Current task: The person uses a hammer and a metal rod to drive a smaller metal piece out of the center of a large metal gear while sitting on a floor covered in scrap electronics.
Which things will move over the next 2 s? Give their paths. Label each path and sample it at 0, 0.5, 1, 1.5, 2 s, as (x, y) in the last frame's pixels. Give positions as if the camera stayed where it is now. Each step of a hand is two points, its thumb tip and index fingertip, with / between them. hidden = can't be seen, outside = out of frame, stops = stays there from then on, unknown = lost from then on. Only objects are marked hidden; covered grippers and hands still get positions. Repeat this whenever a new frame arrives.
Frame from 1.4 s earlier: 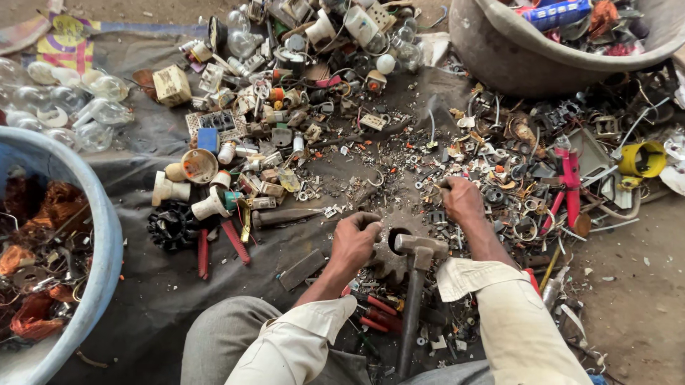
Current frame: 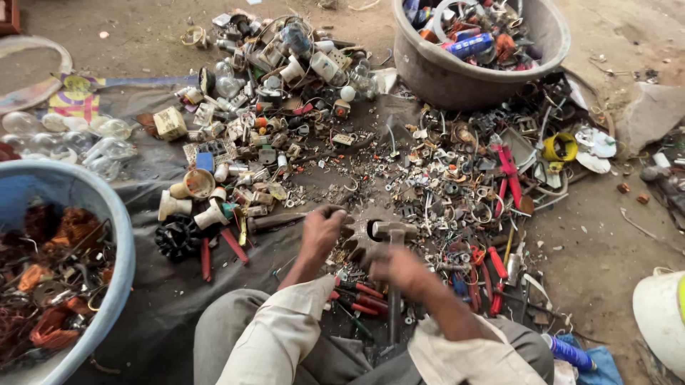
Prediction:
left hand: (341, 216)/(344, 212) (327, 230)/(315, 228) (313, 224)/(304, 219) (298, 252)/(296, 243) (329, 249)/(328, 249)
right hand: (378, 270)/(369, 269) (517, 134)/(522, 127) (393, 274)/(398, 259) (385, 273)/(389, 260) (379, 282)/(383, 267)

